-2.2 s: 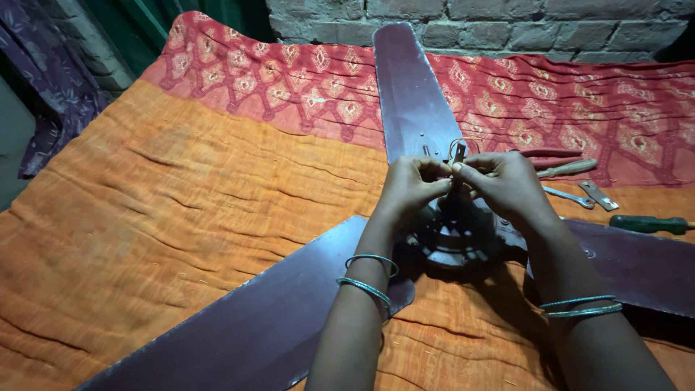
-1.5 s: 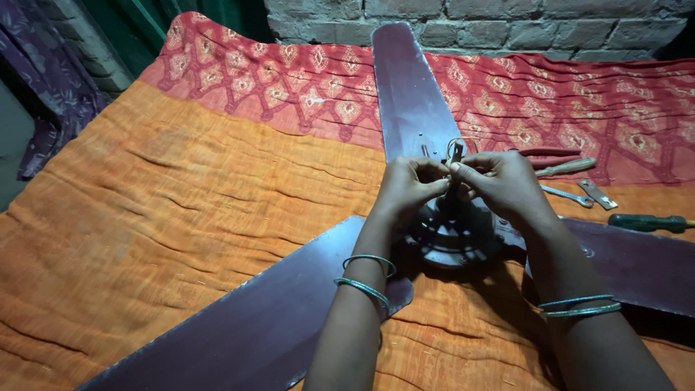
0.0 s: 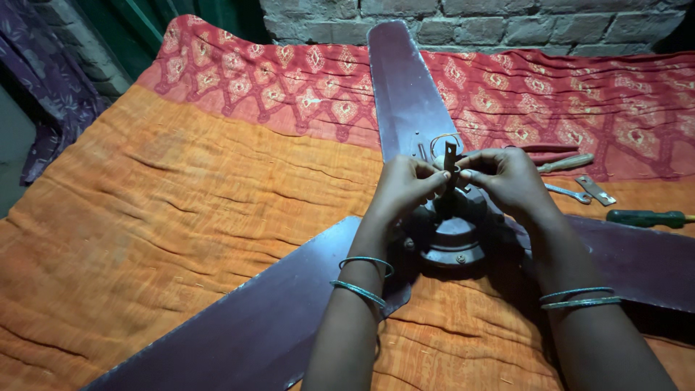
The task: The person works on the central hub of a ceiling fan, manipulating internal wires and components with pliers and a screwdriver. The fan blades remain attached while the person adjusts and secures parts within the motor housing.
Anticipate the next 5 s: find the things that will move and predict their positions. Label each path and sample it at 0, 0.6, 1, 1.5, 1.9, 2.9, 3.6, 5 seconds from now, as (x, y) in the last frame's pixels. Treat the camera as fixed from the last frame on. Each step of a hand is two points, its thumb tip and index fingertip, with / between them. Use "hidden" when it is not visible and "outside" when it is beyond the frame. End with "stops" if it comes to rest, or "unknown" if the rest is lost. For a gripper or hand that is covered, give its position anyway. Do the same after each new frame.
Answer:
left hand: (448, 176)/(444, 182) (445, 181)/(443, 182) (443, 180)/(442, 178) (441, 181)/(440, 170) (447, 184)/(440, 176) (448, 179)/(450, 162) (450, 172)/(449, 162) (455, 163)/(453, 165)

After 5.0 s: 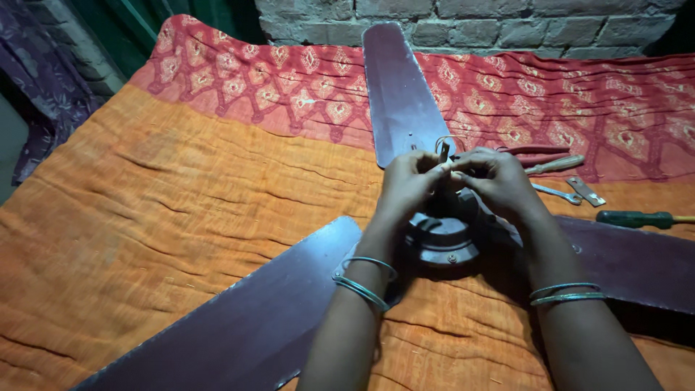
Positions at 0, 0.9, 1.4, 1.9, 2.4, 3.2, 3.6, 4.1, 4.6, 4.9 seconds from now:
left hand: (449, 164)/(447, 166) (435, 182)/(432, 186) (436, 182)/(432, 177) (441, 184)/(433, 173) (444, 176)/(441, 171) (435, 184)/(426, 177) (435, 183)/(431, 189) (433, 182)/(432, 175) (435, 183)/(431, 176) (433, 184)/(425, 179)
right hand: (454, 180)/(449, 168) (453, 180)/(448, 168) (453, 178)/(449, 169) (451, 177)/(450, 169) (452, 177)/(448, 168) (439, 169)/(446, 162) stops

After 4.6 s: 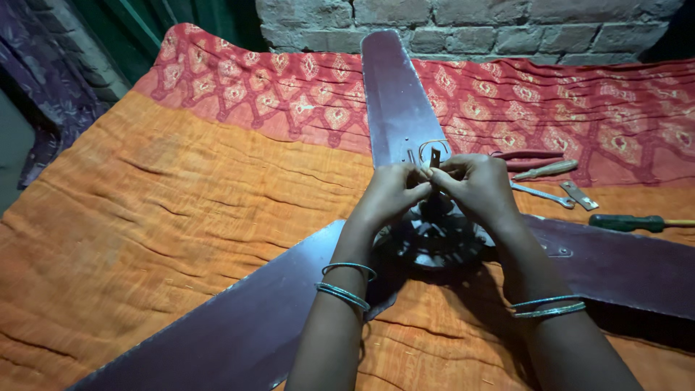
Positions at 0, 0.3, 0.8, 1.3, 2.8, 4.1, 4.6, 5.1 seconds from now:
right hand: (431, 171)/(436, 168) (429, 171)/(433, 168) (430, 172)/(434, 169) (429, 171)/(435, 171) (446, 186)/(439, 171) stops

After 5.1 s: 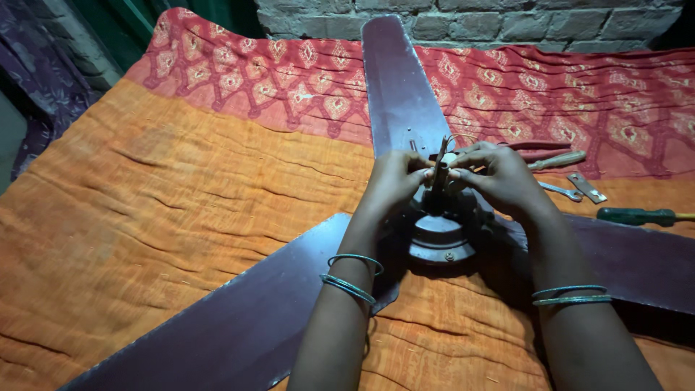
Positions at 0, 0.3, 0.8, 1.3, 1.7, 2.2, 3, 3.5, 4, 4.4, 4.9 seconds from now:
left hand: (431, 172)/(431, 166) (433, 172)/(429, 169) (436, 178)/(428, 168) (430, 171)/(429, 165) (430, 172)/(429, 166) (429, 172)/(428, 169) (433, 173)/(434, 170) (432, 177)/(428, 168) (431, 170)/(426, 160) (434, 172)/(431, 182) (432, 178)/(429, 171)

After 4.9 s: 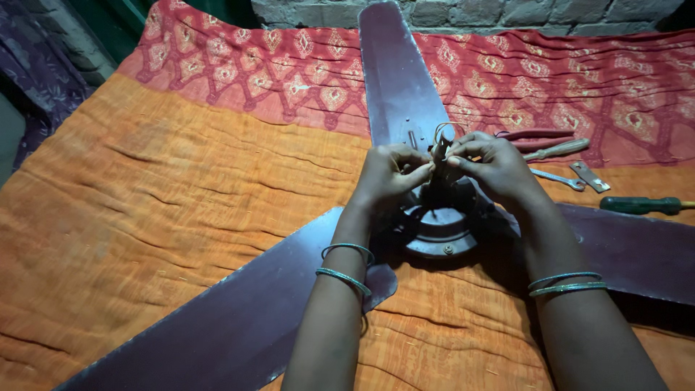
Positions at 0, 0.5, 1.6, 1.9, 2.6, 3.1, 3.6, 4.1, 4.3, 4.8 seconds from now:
red-handled pliers: (531, 137) (531, 137) (531, 137) (531, 137) (499, 142) (501, 142) (553, 84) (420, 94) (395, 124) (375, 154)
left hand: (430, 169)/(427, 162) (429, 168)/(430, 156) (429, 170)/(426, 162) (430, 170)/(427, 160) (421, 157)/(418, 147) (414, 166)/(408, 158) (414, 163)/(405, 158) (429, 119)/(440, 107) (417, 131)/(415, 127) (364, 183)/(379, 154)
right hand: (450, 163)/(445, 160) (458, 170)/(449, 151) (435, 158)/(440, 148) (434, 164)/(444, 151) (511, 147)/(513, 139) (523, 164)/(530, 139) (548, 118)/(578, 110) (409, 136)/(402, 124) (375, 184)/(382, 144) (484, 180)/(481, 190)

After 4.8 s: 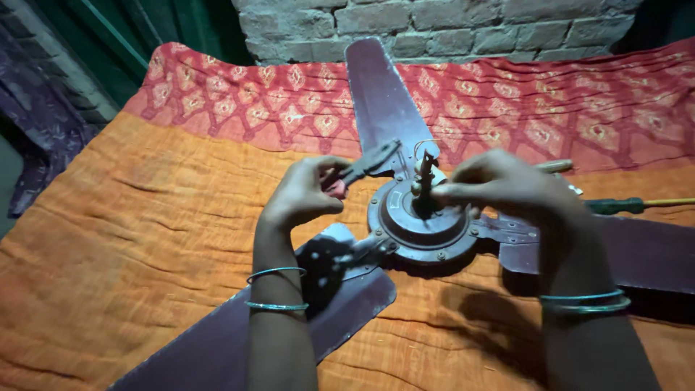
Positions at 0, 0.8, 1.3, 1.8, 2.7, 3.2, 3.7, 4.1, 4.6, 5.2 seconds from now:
red-handled pliers: (347, 177) (362, 217) (365, 209) (364, 207) (361, 206) (357, 204) (356, 198) (355, 192) stops
left hand: (340, 204)/(352, 177) (359, 215)/(363, 206) (365, 198)/(360, 193) (365, 199)/(365, 193) (345, 254)/(354, 216) (333, 238)/(343, 219) (334, 228)/(348, 203) (328, 219)/(350, 186) (331, 215)/(352, 191) (331, 211)/(347, 191)
right hand: (443, 193)/(444, 202) (348, 228)/(344, 225) (358, 224)/(357, 226) (357, 219)/(357, 221) (356, 213)/(347, 222) (425, 260)/(422, 255) (434, 177)/(425, 165) stops

